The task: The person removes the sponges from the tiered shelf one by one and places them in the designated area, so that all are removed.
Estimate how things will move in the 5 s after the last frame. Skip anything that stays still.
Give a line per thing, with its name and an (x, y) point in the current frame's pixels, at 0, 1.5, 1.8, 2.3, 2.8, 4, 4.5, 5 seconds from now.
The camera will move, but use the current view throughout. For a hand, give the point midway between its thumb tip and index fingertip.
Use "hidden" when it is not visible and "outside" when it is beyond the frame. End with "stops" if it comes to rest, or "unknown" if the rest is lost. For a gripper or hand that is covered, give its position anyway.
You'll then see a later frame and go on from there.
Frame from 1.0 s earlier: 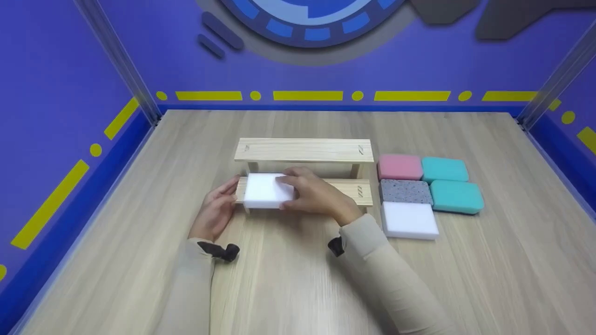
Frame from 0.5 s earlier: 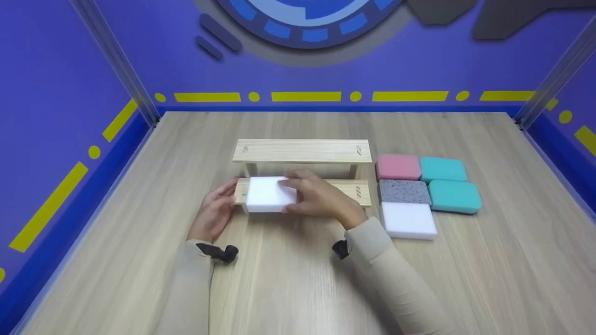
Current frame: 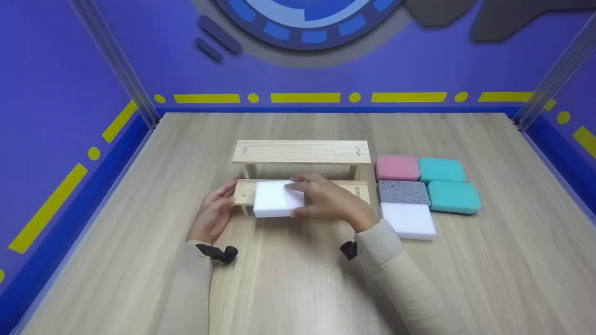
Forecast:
white rectangular sponge: (279, 198) (336, 188) (348, 188) (365, 186) (383, 188) (425, 196) (437, 201) (450, 206)
right hand: (295, 203) (350, 197) (361, 196) (381, 194) (398, 195) (435, 202) (449, 206) (464, 211)

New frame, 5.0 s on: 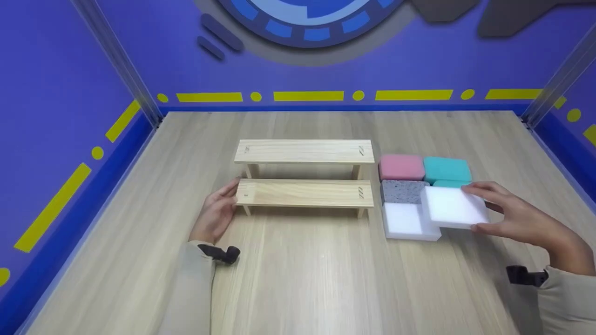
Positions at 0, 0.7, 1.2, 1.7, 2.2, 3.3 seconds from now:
white rectangular sponge: (455, 207) (468, 215) (471, 220) (469, 222) (468, 224) (465, 227)
right hand: (469, 212) (483, 221) (485, 224) (481, 226) (480, 227) (476, 229)

